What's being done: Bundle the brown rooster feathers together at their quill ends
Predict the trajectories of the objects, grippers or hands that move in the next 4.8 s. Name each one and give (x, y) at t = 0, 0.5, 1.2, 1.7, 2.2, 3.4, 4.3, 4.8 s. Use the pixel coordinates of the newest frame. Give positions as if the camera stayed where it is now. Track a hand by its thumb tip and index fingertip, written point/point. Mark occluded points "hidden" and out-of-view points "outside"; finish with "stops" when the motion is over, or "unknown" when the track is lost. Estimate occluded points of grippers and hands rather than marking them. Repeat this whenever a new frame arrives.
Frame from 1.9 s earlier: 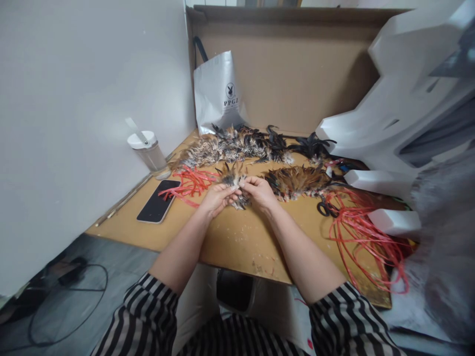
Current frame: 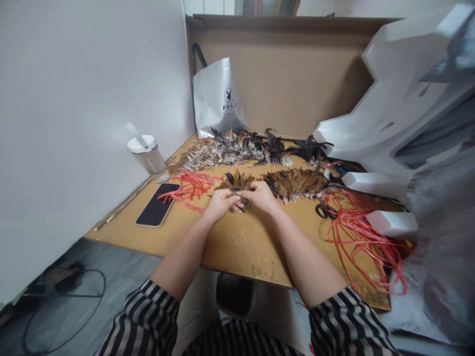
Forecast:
bunch of brown rooster feathers: (236, 183) (236, 184) (224, 176) (223, 177) (224, 177) (234, 180) (229, 178) (234, 179)
left hand: (241, 198)/(241, 199) (242, 198)/(241, 201) (231, 187)/(232, 186) (231, 187)/(232, 186) (233, 188)/(234, 188) (239, 193)/(239, 195) (235, 189)/(237, 192) (239, 192)/(238, 195)
right hand: (238, 193)/(245, 197) (237, 194)/(242, 197) (245, 200)/(245, 201) (245, 198)/(246, 199) (243, 189)/(247, 187) (240, 189)/(241, 191) stops

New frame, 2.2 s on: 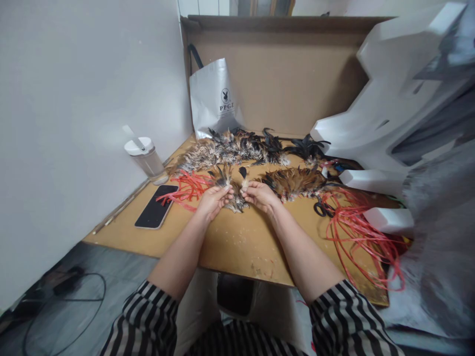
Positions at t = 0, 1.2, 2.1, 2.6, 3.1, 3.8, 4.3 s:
bunch of brown rooster feathers: (222, 177) (232, 180) stops
left hand: (231, 188)/(232, 188) (237, 193)/(237, 195) (234, 189)/(235, 192) (237, 192)/(236, 195) stops

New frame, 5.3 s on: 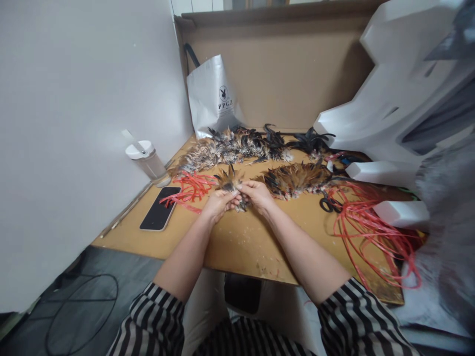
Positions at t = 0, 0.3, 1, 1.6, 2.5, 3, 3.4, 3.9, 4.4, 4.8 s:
left hand: (239, 193)/(239, 197) (235, 189)/(236, 189) (234, 187)/(235, 189) (244, 200)/(243, 207) (243, 197)/(243, 202) (239, 190)/(239, 195) (240, 191)/(241, 198) (232, 186)/(234, 186) (236, 189)/(238, 188) (237, 189)/(239, 190)
right hand: (238, 187)/(239, 189) (238, 187)/(239, 188) (235, 187)/(236, 183) (237, 196)/(243, 198) (239, 193)/(243, 195) stops

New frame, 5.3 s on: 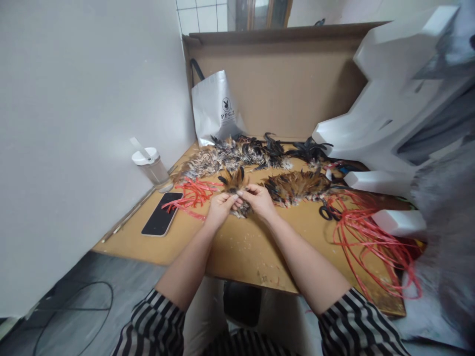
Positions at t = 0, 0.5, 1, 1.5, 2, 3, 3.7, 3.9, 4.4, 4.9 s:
light brown feather: hidden hidden hidden (250, 184) (240, 187) (233, 183) (233, 183) (233, 183) (233, 183) hidden
left hand: (238, 196)/(241, 202) (234, 193)/(235, 194) (232, 192)/(233, 192) (236, 195)/(237, 195) (239, 197)/(240, 199) (233, 193)/(234, 194) stops
right hand: (238, 193)/(243, 197) (253, 185)/(253, 187) (255, 204)/(254, 205) (246, 191)/(249, 194) (239, 195)/(243, 195) (246, 195)/(247, 198) (246, 204)/(248, 207) (244, 205)/(247, 208) (249, 198)/(250, 199) (247, 198)/(249, 192)

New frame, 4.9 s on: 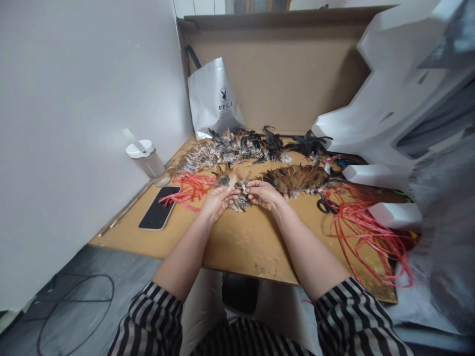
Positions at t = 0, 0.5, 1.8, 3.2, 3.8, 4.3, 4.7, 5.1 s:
bunch of brown rooster feathers: (226, 177) (227, 177) (225, 177) (230, 178) (230, 178) (233, 176) (234, 178) (237, 181)
grey-brown feather: (244, 186) (240, 193) (236, 197) hidden hidden hidden hidden hidden
left hand: (233, 189)/(235, 189) (233, 189)/(234, 190) (230, 191)/(232, 192) (237, 190)/(237, 194) (237, 191)/(238, 195) (239, 191)/(240, 197) stops
right hand: (245, 192)/(248, 186) (240, 197)/(240, 186) (238, 199)/(241, 203) (239, 182)/(241, 188) (236, 185)/(239, 189) (237, 186)/(240, 190) (237, 188)/(239, 190) (236, 191)/(237, 189)

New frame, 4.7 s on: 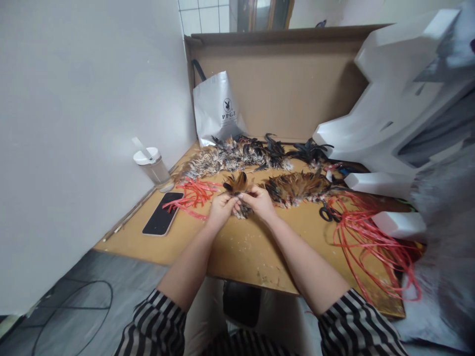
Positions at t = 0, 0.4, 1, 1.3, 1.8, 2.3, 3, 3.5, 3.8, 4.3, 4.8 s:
bunch of brown rooster feathers: (237, 185) (240, 188) (235, 185) (235, 184) (196, 179) (161, 206) (214, 199) (224, 197) (224, 198) (212, 197) (183, 193)
red plastic tie string: hidden hidden hidden hidden hidden (199, 215) (227, 220) (239, 220) (240, 217) (232, 211) (204, 212)
left hand: (239, 198)/(240, 204) (242, 201)/(242, 206) (241, 199)/(242, 205) (242, 198)/(243, 206) (206, 189)/(210, 193) (178, 218)/(179, 215) (226, 211)/(226, 210) (235, 210)/(236, 209) (236, 212)/(236, 211) (223, 209)/(222, 209) (190, 210)/(186, 210)
right hand: (240, 195)/(242, 197) (239, 198)/(240, 196) (240, 196)/(242, 197) (240, 194)/(242, 195) (227, 204)/(227, 206) (206, 222)/(208, 221) (232, 217)/(232, 220) (239, 213)/(238, 215) (240, 214)/(239, 217) (246, 205)/(244, 207) (259, 198)/(259, 199)

